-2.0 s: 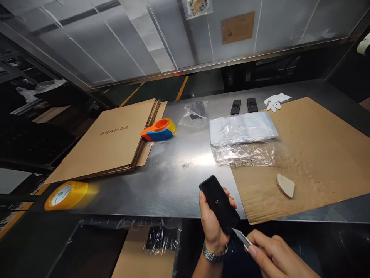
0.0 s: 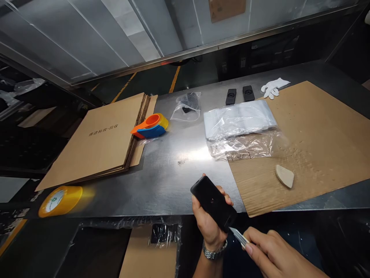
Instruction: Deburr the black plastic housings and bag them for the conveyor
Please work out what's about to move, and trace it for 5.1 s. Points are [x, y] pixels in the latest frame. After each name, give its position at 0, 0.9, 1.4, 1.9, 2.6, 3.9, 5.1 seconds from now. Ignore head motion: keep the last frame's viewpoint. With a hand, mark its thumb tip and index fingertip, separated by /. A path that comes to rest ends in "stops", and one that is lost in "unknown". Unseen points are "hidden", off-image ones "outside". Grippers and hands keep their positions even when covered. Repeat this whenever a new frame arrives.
black plastic housing: [213, 203] [205, 209] [198, 222] [197, 224] [207, 205] [217, 206] [219, 203]
metal utility knife: [241, 239] [246, 236] hidden hidden [246, 219] [249, 225] [262, 229]
left hand: [195, 193]/[204, 176] [183, 208]/[190, 185] [176, 230]/[174, 201] [174, 238]/[174, 204] [191, 196]/[198, 180] [202, 189]/[224, 195] [204, 187]/[222, 184]
right hand: [245, 245]/[248, 262] [254, 245]/[242, 237] unknown

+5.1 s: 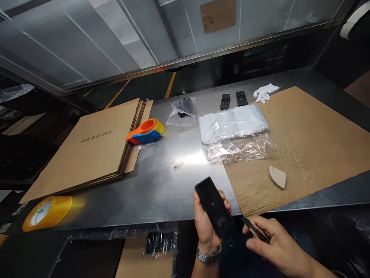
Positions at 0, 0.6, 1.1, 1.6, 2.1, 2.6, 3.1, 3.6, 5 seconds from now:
black plastic housing: [214, 206] [218, 206] [234, 212] [244, 227] [247, 232] [247, 230] [247, 236] hidden [237, 213]
metal utility knife: [256, 230] [253, 236] [239, 236] [243, 210] [249, 195] [244, 220] [259, 185] [252, 195] [250, 191]
left hand: [199, 191]/[217, 187] [207, 192]/[219, 189] [222, 193]/[240, 205] [231, 199]/[251, 213] [234, 202]/[260, 227] [234, 201]/[255, 208] [234, 203]/[260, 232] unknown
right hand: [245, 241]/[243, 240] [242, 232]/[246, 241] [236, 241]/[245, 244] [239, 212]/[249, 220] [244, 202]/[241, 206] [240, 233]/[237, 202] [249, 192]/[253, 200] [243, 197]/[253, 216] [243, 197]/[238, 185]

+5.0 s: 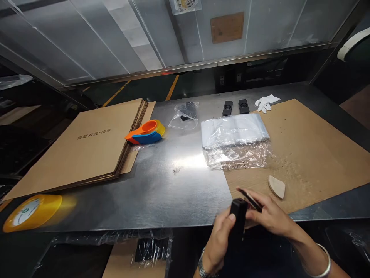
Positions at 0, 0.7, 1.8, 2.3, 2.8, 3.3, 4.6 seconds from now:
black plastic housing: [236, 222] [226, 225] [242, 234] [248, 236] [249, 237] [251, 237] [268, 202]
metal utility knife: [250, 200] [262, 217] [245, 221] [247, 219] [246, 220] [250, 206] [308, 180]
left hand: [231, 210]/[242, 211] [220, 211]/[215, 198] [230, 222]/[220, 204] [234, 224]/[224, 204] [235, 226]/[225, 206] [233, 223]/[223, 201] [237, 182]/[237, 181]
right hand: [244, 206]/[238, 194] [267, 227]/[249, 207] [248, 227]/[238, 218] [250, 226]/[238, 213] [250, 227]/[238, 213] [253, 212]/[245, 203] [246, 148]/[245, 154]

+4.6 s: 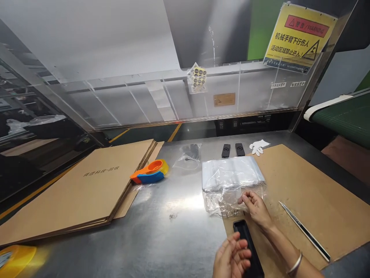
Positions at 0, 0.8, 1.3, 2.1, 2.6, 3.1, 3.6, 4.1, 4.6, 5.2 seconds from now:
black plastic housing: [249, 249] [249, 249] [249, 249] [249, 249] [249, 249] [249, 249] [249, 249] [249, 256] [253, 260] outside
small clear plastic bag: [234, 202] outside [256, 277] [226, 255] [222, 256] [244, 259] [232, 240] [214, 232] [215, 233] [223, 237]
left hand: [236, 233]/[236, 232] [252, 266]/[249, 237] [244, 261]/[247, 273] [210, 237]/[211, 225] [208, 246]/[205, 232] [247, 274]/outside [230, 257]/[231, 240] [218, 245]/[220, 241] [220, 247]/[223, 240] [228, 257]/[234, 246]
right hand: [242, 194]/[242, 200] [242, 251]/[247, 255] [255, 264]/[263, 277] [263, 267]/[246, 245] [242, 265]/[236, 268] [238, 254]/[245, 264] [239, 256]/[237, 268] [257, 259]/[260, 261] [265, 261]/[265, 269] outside

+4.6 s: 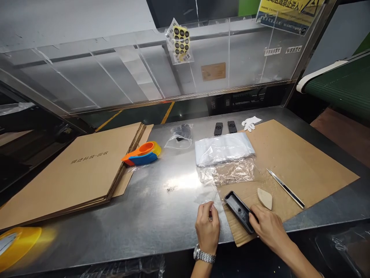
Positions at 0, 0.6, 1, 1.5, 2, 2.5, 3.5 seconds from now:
black plastic housing: [240, 212] [242, 226] [244, 230] [240, 223] [234, 214] [210, 236] outside
small clear plastic bag: [209, 198] [216, 200] [220, 201] [218, 201] [231, 211] [217, 223] [150, 272]
left hand: [214, 207]/[217, 203] [221, 214]/[226, 206] [227, 210]/[228, 214] [221, 214]/[225, 208] [241, 232]/[247, 224] [200, 220]/[203, 210] [132, 268]/[146, 259]
right hand: [252, 214]/[251, 220] [249, 225]/[251, 237] [251, 228]/[255, 239] [249, 222]/[251, 233] [245, 215]/[244, 199] [224, 210]/[223, 219] outside

